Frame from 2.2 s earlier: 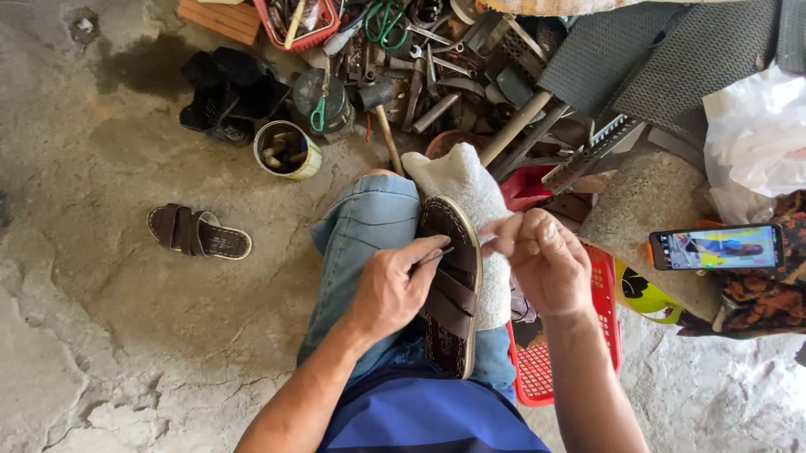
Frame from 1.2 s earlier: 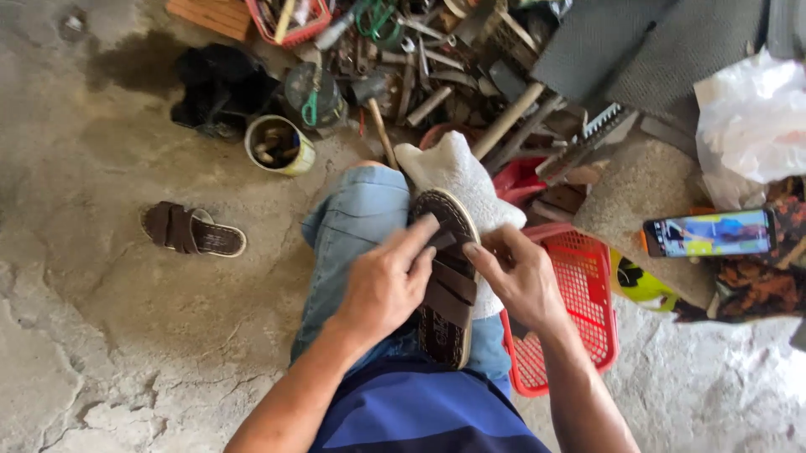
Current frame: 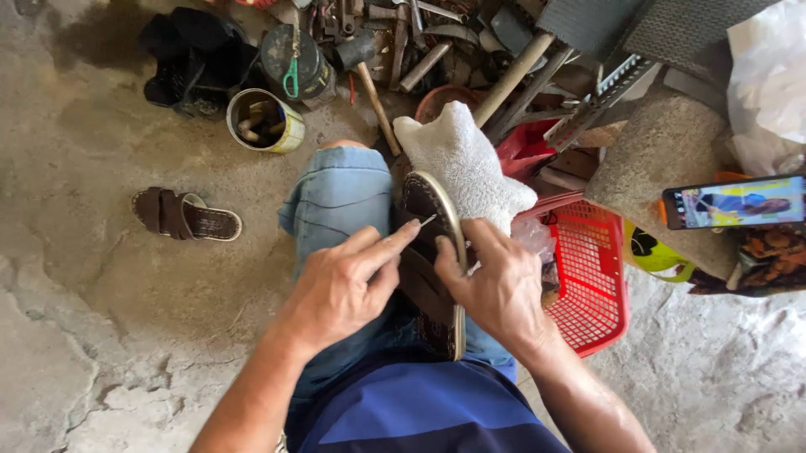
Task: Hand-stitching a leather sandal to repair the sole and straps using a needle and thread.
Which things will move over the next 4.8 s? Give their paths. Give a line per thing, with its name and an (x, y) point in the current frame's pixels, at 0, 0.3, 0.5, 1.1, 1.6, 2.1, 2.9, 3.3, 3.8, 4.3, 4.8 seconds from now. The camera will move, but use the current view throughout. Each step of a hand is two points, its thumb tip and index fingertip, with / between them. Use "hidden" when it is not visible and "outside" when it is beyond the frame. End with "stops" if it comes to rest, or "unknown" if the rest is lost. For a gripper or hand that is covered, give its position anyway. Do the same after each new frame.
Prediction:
brown leather sandal: (435, 267) (437, 256) (446, 248) (439, 270) (444, 286) (438, 283) (435, 277) (428, 282) (426, 280) (428, 278) (432, 273)
stitching awl: (417, 226) (415, 221) (418, 215) (403, 221) (403, 222) (394, 226) (336, 247) (334, 248) (353, 239) (360, 246) (367, 255)
thin sewing thread: hidden hidden hidden (446, 207) (445, 218) (444, 230) (385, 216) (374, 218) (373, 216) (370, 210) (392, 241)
left hand: (395, 255)/(423, 228) (394, 235)/(423, 218) (403, 227)/(437, 209) (397, 231)/(402, 223) (411, 232)/(404, 220) (414, 242)/(379, 232) (362, 227)/(347, 258) (357, 227)/(348, 260) (356, 221)/(350, 261) (358, 228)/(360, 247) (399, 261)/(397, 257)
right hand: (446, 242)/(456, 240) (437, 238)/(448, 240) (439, 235)/(451, 234) (503, 214)/(516, 210) (480, 248)/(465, 250) (457, 235)/(451, 208) (526, 277)/(505, 286) (409, 224)/(408, 215) (416, 212)/(399, 195) (403, 214)/(398, 208) (429, 244)/(446, 210)

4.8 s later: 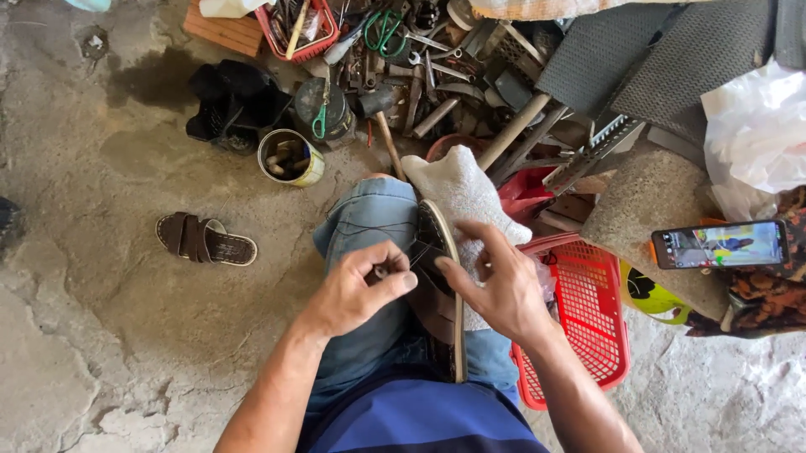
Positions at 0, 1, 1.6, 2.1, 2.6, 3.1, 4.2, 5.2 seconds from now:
stitching awl: (383, 271) (436, 238) (128, 307) (424, 248) (424, 253) (423, 237) (463, 256) (444, 250)
thin sewing thread: (408, 255) (368, 231) (365, 264) (425, 257) (484, 251) (434, 242) hidden hidden
left hand: (412, 277)/(410, 274) (423, 242)/(424, 237) (177, 315)/(182, 339) (411, 254)/(420, 225) (422, 255)/(441, 249) (411, 265)/(419, 241) (444, 286)/(459, 257) (420, 266)/(450, 246)
right hand: (439, 263)/(455, 234) (467, 262)/(476, 275) (549, 256)/(549, 269) (477, 254)/(467, 237) (543, 244)/(538, 265) (479, 252)/(468, 261) (478, 267)/(484, 279) (448, 271)/(468, 277)

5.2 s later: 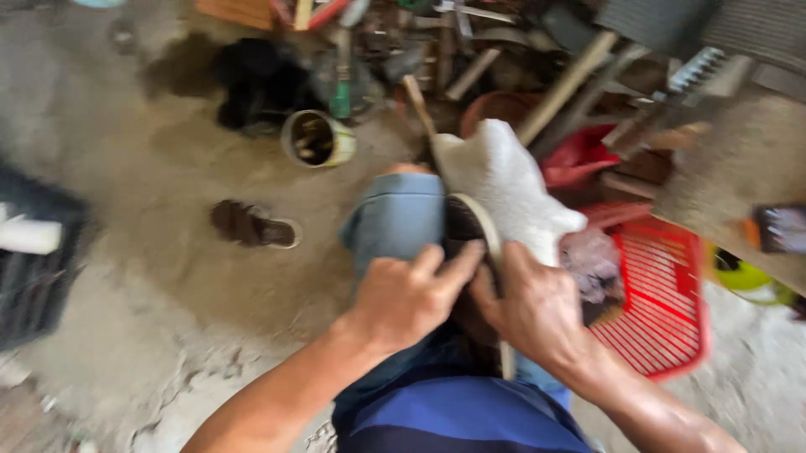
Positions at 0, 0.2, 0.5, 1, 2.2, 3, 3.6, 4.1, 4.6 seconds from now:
stitching awl: (475, 252) (471, 250) (465, 247) (463, 249) hidden hidden hidden (453, 251) (371, 272)
left hand: (447, 272)/(481, 249) (468, 265)/(489, 239) (453, 259)/(455, 250) (466, 265)/(453, 254) (455, 253)/(450, 247) (459, 258)/(452, 247) (448, 261)/(451, 263) (458, 258)/(445, 257) (403, 284)/(358, 289)
right hand: (483, 269)/(506, 276) (492, 261)/(515, 259) (564, 232)/(569, 232) (535, 263)/(521, 233) (523, 250)/(516, 245) (503, 245)/(496, 229) (522, 255)/(517, 247) (497, 269)/(484, 241) (493, 268)/(489, 267)

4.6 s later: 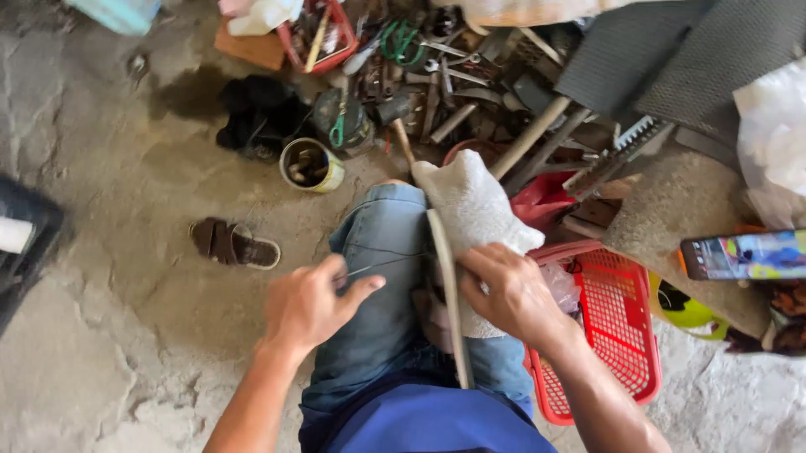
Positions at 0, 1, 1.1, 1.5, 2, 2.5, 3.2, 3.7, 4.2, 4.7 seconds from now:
stitching awl: (353, 273) (379, 256) (387, 251) (388, 248) (395, 246) (398, 249) (410, 234) (442, 255) (451, 255) (442, 257)
thin sewing thread: (393, 255) (402, 247) (411, 243) (417, 239) (427, 235) (427, 254) (351, 248) (343, 250) (343, 251) (362, 254)
left hand: (382, 283)/(339, 291) (417, 257)/(401, 240) (416, 252)/(408, 245) (419, 244)/(417, 243) (432, 240)/(429, 235) (430, 256)/(430, 259) (438, 228)/(443, 219) (419, 247)/(440, 248) (439, 245)/(447, 241) (244, 270)/(259, 276)
right hand: (462, 272)/(459, 271) (423, 251)/(422, 244) (424, 250)/(423, 243) (430, 249)/(428, 244) (439, 247)/(437, 242) (452, 244)/(456, 239) (466, 273)/(490, 295) (469, 271)/(491, 295) (468, 271)/(492, 294) (461, 280)/(478, 290)

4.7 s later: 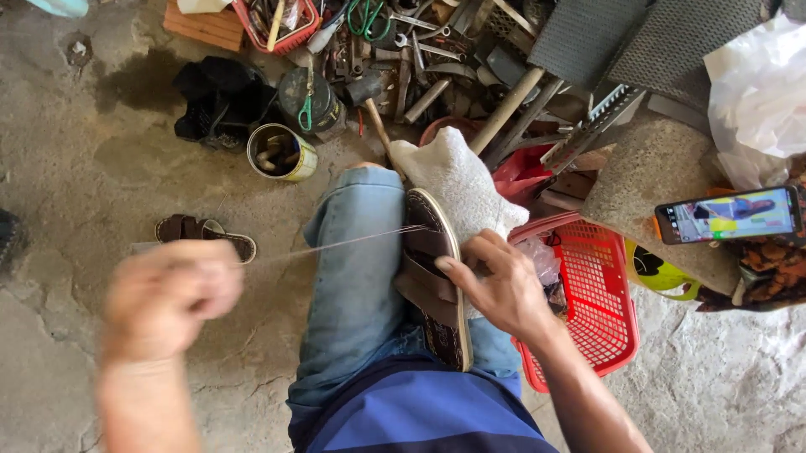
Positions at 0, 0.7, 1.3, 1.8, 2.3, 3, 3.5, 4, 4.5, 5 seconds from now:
brown leather sandal: (437, 279) (435, 280) (435, 280) (447, 294) (484, 329) (509, 306) (511, 287) (506, 284) (478, 300) (442, 341)
stitching awl: (425, 239) (411, 242) (425, 251) (407, 256) (461, 261) hidden hidden hidden (387, 255) (355, 276)
thin sewing thread: (340, 243) (475, 233) hidden hidden hidden hidden hidden hidden hidden hidden
left hand: (213, 270)/(229, 275) (394, 240)/(410, 225) (413, 248)/(422, 236) (383, 294)/(394, 260) (444, 283)/(452, 256) (438, 238)/(432, 255) (443, 226)/(436, 247) (445, 234)/(432, 253) (380, 268)/(407, 247) (355, 316)/(364, 301)
right hand: (445, 261)/(463, 270) (527, 235)/(511, 240) (480, 278)/(468, 264) (466, 272)/(456, 247) (499, 294)/(479, 290) (510, 270)/(491, 283) (507, 258)/(476, 270) (499, 254)/(466, 259) (571, 273)/(495, 261) (472, 352)/(471, 299)

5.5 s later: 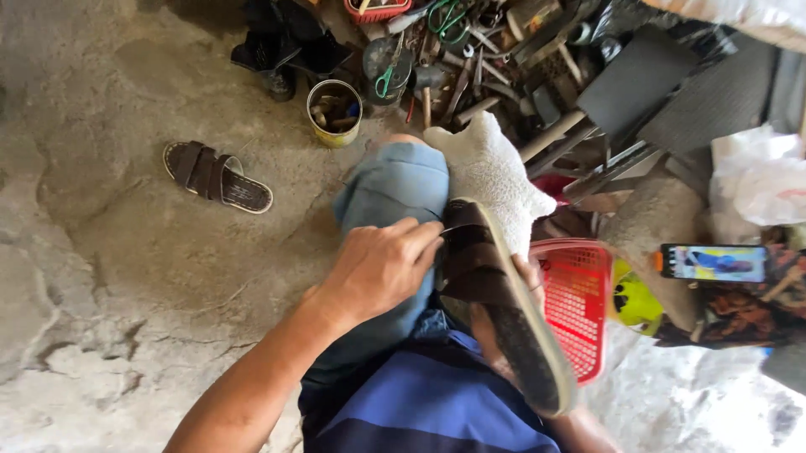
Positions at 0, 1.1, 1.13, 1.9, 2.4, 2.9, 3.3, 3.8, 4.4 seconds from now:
brown leather sandal: (504, 299) (544, 237) (542, 240) (497, 266) (497, 274) (501, 260) (504, 257) (502, 260) (497, 260)
stitching awl: (442, 232) hidden hidden (467, 202) (474, 205) (471, 201) (468, 197) (438, 215) (398, 238)
thin sewing thread: hidden hidden hidden hidden (518, 205) (518, 200) (514, 193) (487, 210) (454, 231)
left hand: (438, 244)/(432, 245) (464, 208)/(458, 218) (459, 209)/(456, 217) (453, 211)/(450, 217) (467, 218)/(457, 224) (477, 209)/(457, 212) (473, 210)/(448, 211) (463, 222)/(419, 228) (431, 235)/(380, 256)
right hand: (505, 279)/(504, 263) (531, 262)/(524, 225) (528, 262)/(522, 225) (539, 211)/(553, 190) (535, 216)/(524, 209) (531, 222)/(534, 181) (520, 208)/(527, 160) (531, 206)/(532, 172) (536, 232)/(521, 227)

